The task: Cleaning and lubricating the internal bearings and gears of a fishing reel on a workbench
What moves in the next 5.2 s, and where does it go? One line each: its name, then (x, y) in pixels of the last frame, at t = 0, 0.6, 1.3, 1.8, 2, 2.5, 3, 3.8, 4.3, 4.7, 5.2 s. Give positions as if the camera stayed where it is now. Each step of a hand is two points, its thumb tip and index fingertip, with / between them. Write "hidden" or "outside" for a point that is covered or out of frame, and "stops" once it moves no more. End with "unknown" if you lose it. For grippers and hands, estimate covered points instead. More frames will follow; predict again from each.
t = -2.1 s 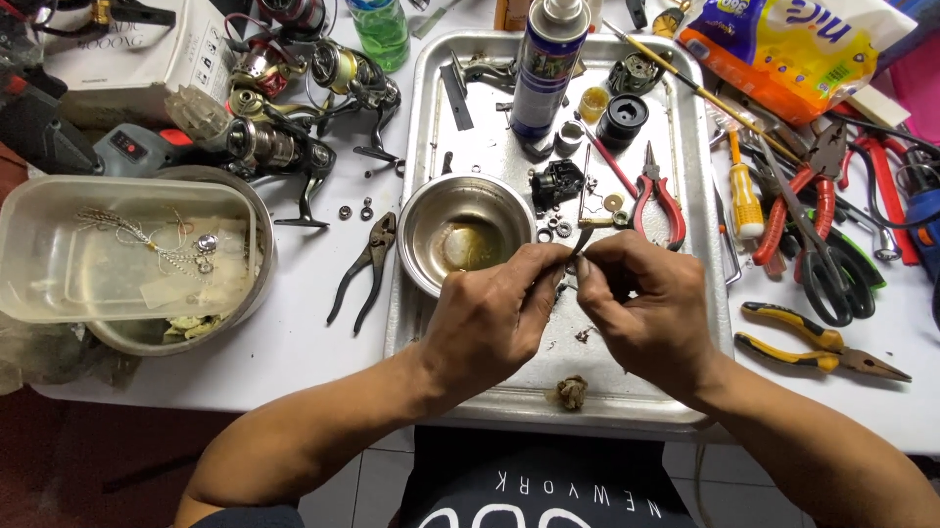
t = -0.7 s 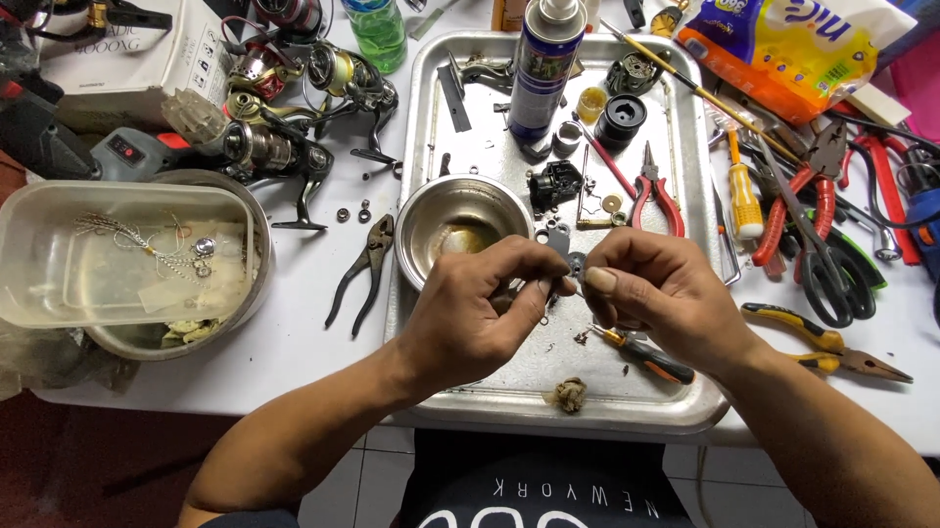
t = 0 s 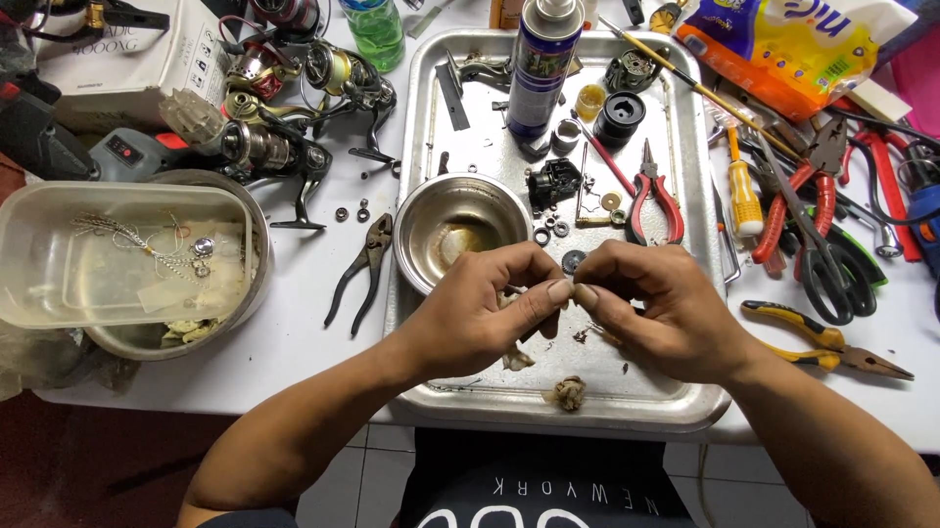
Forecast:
dark sandpaper strip: (548, 303) (541, 352) (540, 342) (526, 330) (549, 311) (657, 195) (654, 249) stops
crumpled stained tissue: (514, 355) (510, 376) (510, 367) (501, 351) (506, 351) (507, 276) (546, 290) (567, 267) (553, 264) (463, 241) (424, 200)
tiny metal bearing: (571, 290) (588, 311) (586, 303) hidden hidden hidden hidden hidden hidden hidden hidden
left hand: (567, 290)/(568, 307) (590, 317)/(580, 344) (585, 306)/(582, 326) (564, 293)/(557, 309) (566, 293)/(562, 311) (556, 272)/(570, 246) (546, 295)/(575, 251) (560, 286)/(547, 296) (548, 284)/(544, 285) (485, 245)/(450, 264) (454, 196)/(426, 227)
right hand: (582, 289)/(574, 295) (606, 308)/(588, 309) (600, 289)/(581, 290) (613, 257)/(603, 248) (591, 275)/(566, 246) (683, 199)/(684, 192) (690, 181)/(703, 167) (643, 333)/(652, 302) (698, 395)/(717, 378) (697, 392)/(716, 370) (720, 377)/(727, 375)

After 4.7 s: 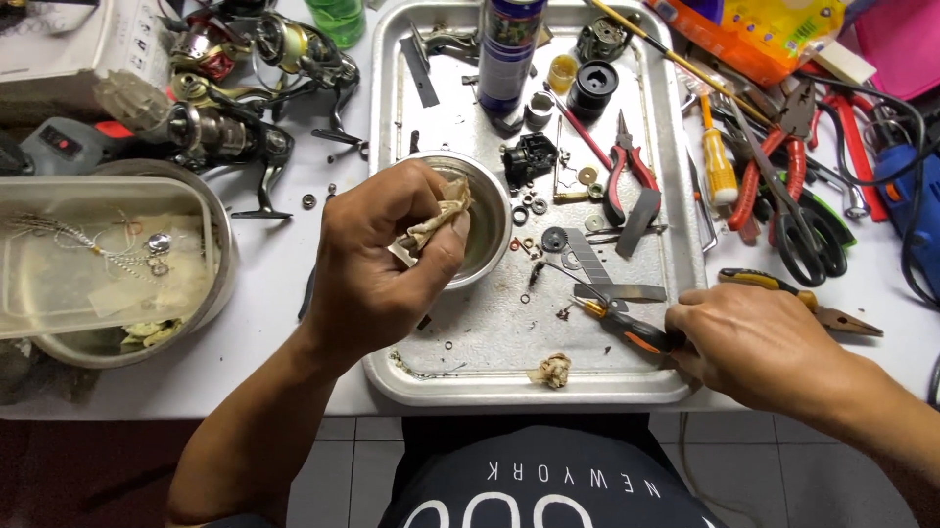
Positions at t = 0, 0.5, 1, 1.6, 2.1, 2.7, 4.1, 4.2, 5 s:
crumpled stained tissue: (435, 220) (390, 178) (368, 168) (368, 162) (347, 179) (349, 169) (402, 200) (404, 200) (395, 179)
left hand: (458, 224)/(422, 246) (421, 172)/(394, 208) (394, 163)/(362, 198) (391, 161)/(359, 195) (380, 154)/(344, 195) (386, 149)/(347, 191) (431, 202)/(425, 189) (432, 199)/(425, 184) (425, 186)/(431, 184)
right hand: (677, 362)/(694, 339) (699, 346)/(706, 343) (488, 232)/(501, 231) (454, 213)/(477, 220) (443, 234)/(471, 236) (447, 230)/(473, 235) (444, 190)/(446, 202) (442, 184)/(443, 201) (450, 184)/(451, 177)

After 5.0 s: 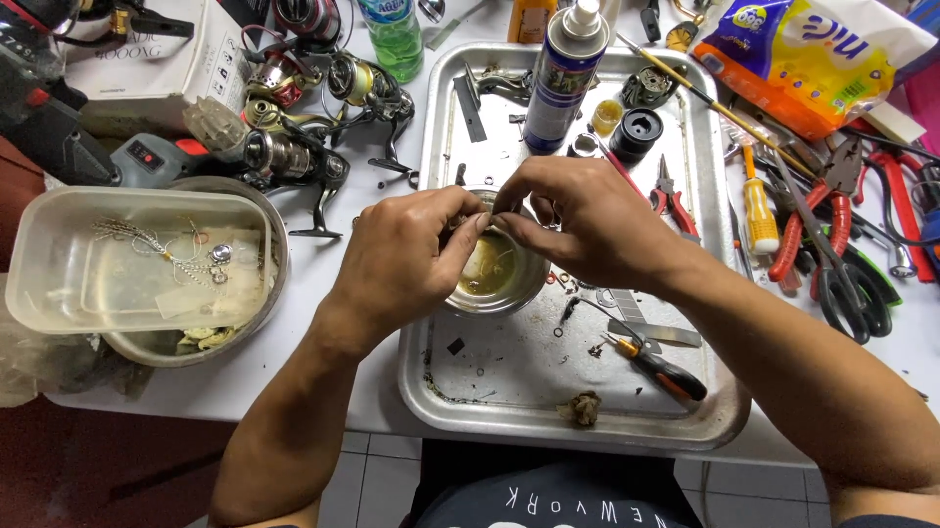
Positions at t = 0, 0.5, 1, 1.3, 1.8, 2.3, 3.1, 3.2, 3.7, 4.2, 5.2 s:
crumpled stained tissue: (453, 212) (450, 199) (512, 245) (542, 256) (544, 273) (539, 268) (546, 263) (546, 263) (536, 255) (545, 263) (549, 260)
tiny metal bearing: (491, 217) (506, 224) hidden hidden hidden hidden hidden hidden hidden (555, 263) (566, 262)
left hand: (480, 221)/(484, 218) (448, 231)/(465, 134) (516, 261)/(494, 131) (529, 276)/(535, 251) (546, 281)/(554, 282) (546, 273)/(532, 292) (544, 276)/(547, 279) (546, 276)/(550, 283) (536, 274)/(552, 274) (530, 280)/(544, 280) (555, 278)/(559, 287)
right hand: (502, 219)/(504, 213) (509, 233)/(513, 222) (519, 259)/(533, 250) (554, 257)/(560, 245) (562, 279)/(564, 264) (551, 302)/(541, 268) (557, 293)/(563, 260) (557, 292)/(565, 266) (593, 279)/(562, 270) (565, 275)/(562, 262) (576, 284)/(569, 265)

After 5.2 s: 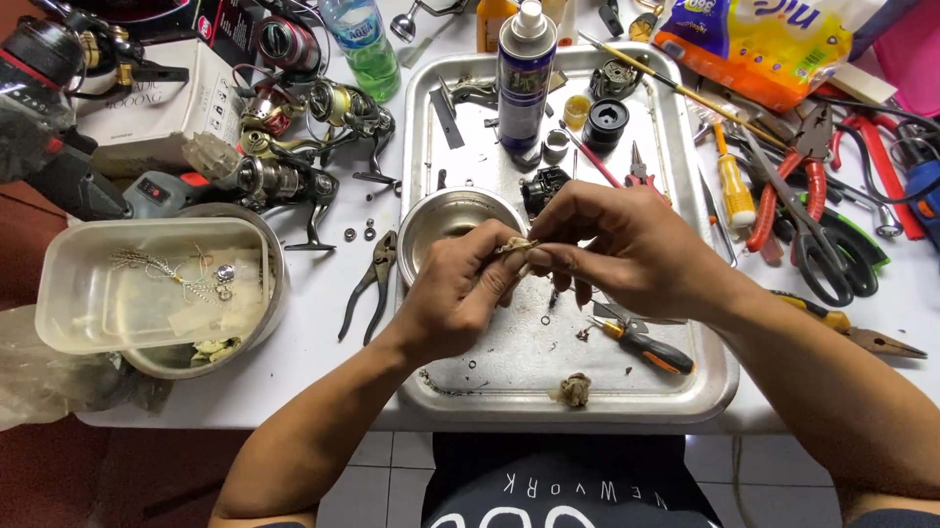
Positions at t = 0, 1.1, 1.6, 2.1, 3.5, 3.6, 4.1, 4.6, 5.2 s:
crumpled stained tissue: (515, 246) (529, 247) (533, 248) (526, 242) (536, 252) (537, 250) (538, 248) (537, 251) (540, 282)
tiny metal bearing: (530, 246) hidden hidden hidden hidden hidden hidden (552, 237) (542, 255)
left hand: (522, 262)/(528, 271) (530, 264)/(541, 267) (533, 261)/(544, 270) (530, 255)/(530, 255) (532, 255)/(526, 264) (532, 254)/(528, 261) (525, 244)/(523, 260) (533, 266)/(534, 223) (535, 268)/(542, 262)
right hand: (540, 265)/(532, 249) (532, 283)/(540, 236) (522, 277)/(548, 241) (542, 274)/(540, 248) (543, 265)/(540, 246) (544, 264)/(541, 242) (541, 263)/(539, 239) (562, 246)/(558, 240) (546, 254)/(550, 255)

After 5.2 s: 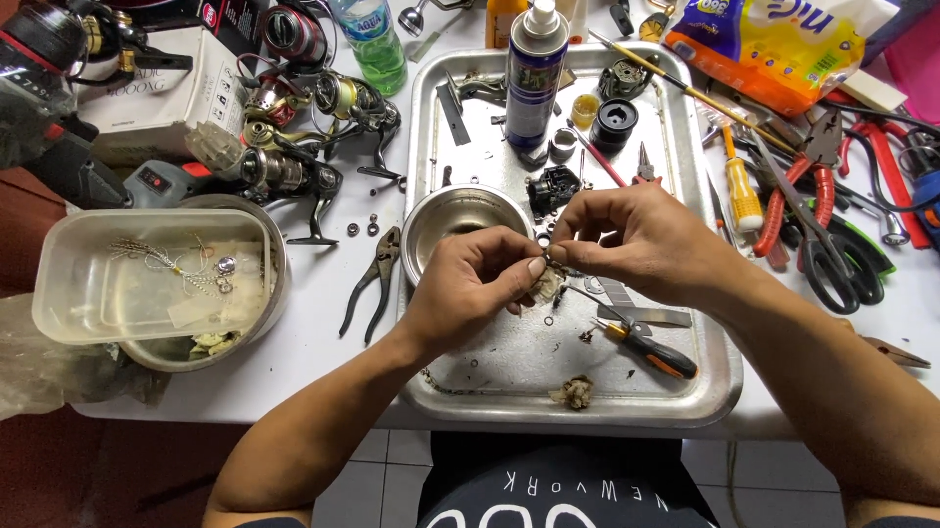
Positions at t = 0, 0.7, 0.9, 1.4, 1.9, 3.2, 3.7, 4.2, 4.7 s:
crumpled stained tissue: (545, 282) (543, 294) (543, 291) (539, 297) (545, 295) (562, 270) (568, 260) (694, 140) (678, 169)
left hand: (541, 268)/(548, 261) (541, 276)/(547, 275) (543, 271)/(546, 272) (548, 269)/(550, 277) (545, 275)/(553, 272) (552, 282)/(553, 262) (549, 277)/(561, 250) (502, 233)/(509, 211) (440, 171)/(445, 157)
right hand: (551, 253)/(556, 255) (553, 263)/(552, 273) (550, 262)/(552, 264) (551, 265)/(551, 275) (556, 278)/(557, 268) (662, 267)/(675, 256) (568, 276)/(572, 262) (690, 142)/(696, 134) (675, 188)/(668, 151)

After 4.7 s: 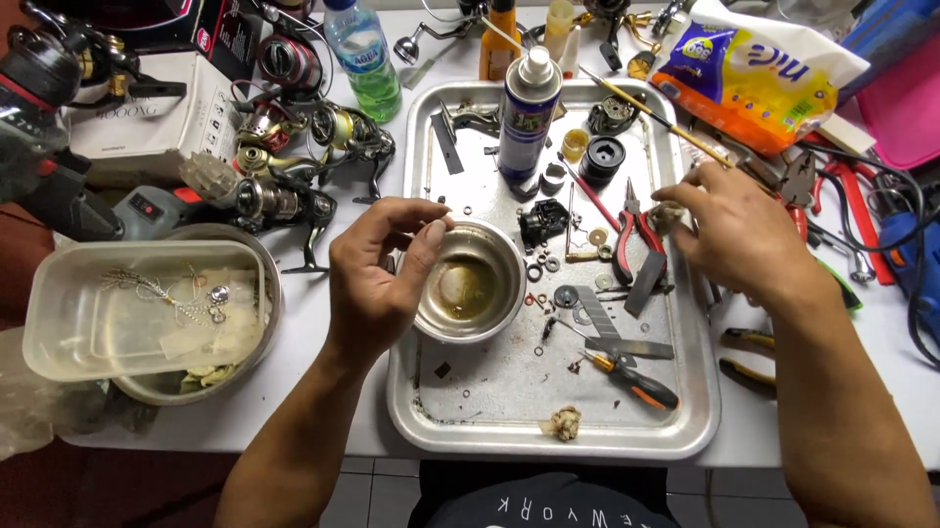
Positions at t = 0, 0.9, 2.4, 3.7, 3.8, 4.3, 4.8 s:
crumpled stained tissue: (665, 217) (666, 193) (602, 246) (659, 208) stops
small steel bowl: (463, 282) (470, 281) (388, 254) (362, 265) (373, 271) (419, 321) (448, 339)
left hand: (439, 230)/(443, 214) (506, 368)/(498, 218) (432, 333)/(380, 169) (413, 342)/(357, 183) (420, 350)/(376, 192) (441, 408)/(452, 264) (467, 426)/(493, 288)
right hand: (661, 233)/(656, 195) (671, 190)/(672, 160) (594, 260)/(595, 231) (550, 258)/(545, 234) (527, 251)/(523, 232) (479, 233)/(481, 218) (473, 225)/(481, 212)

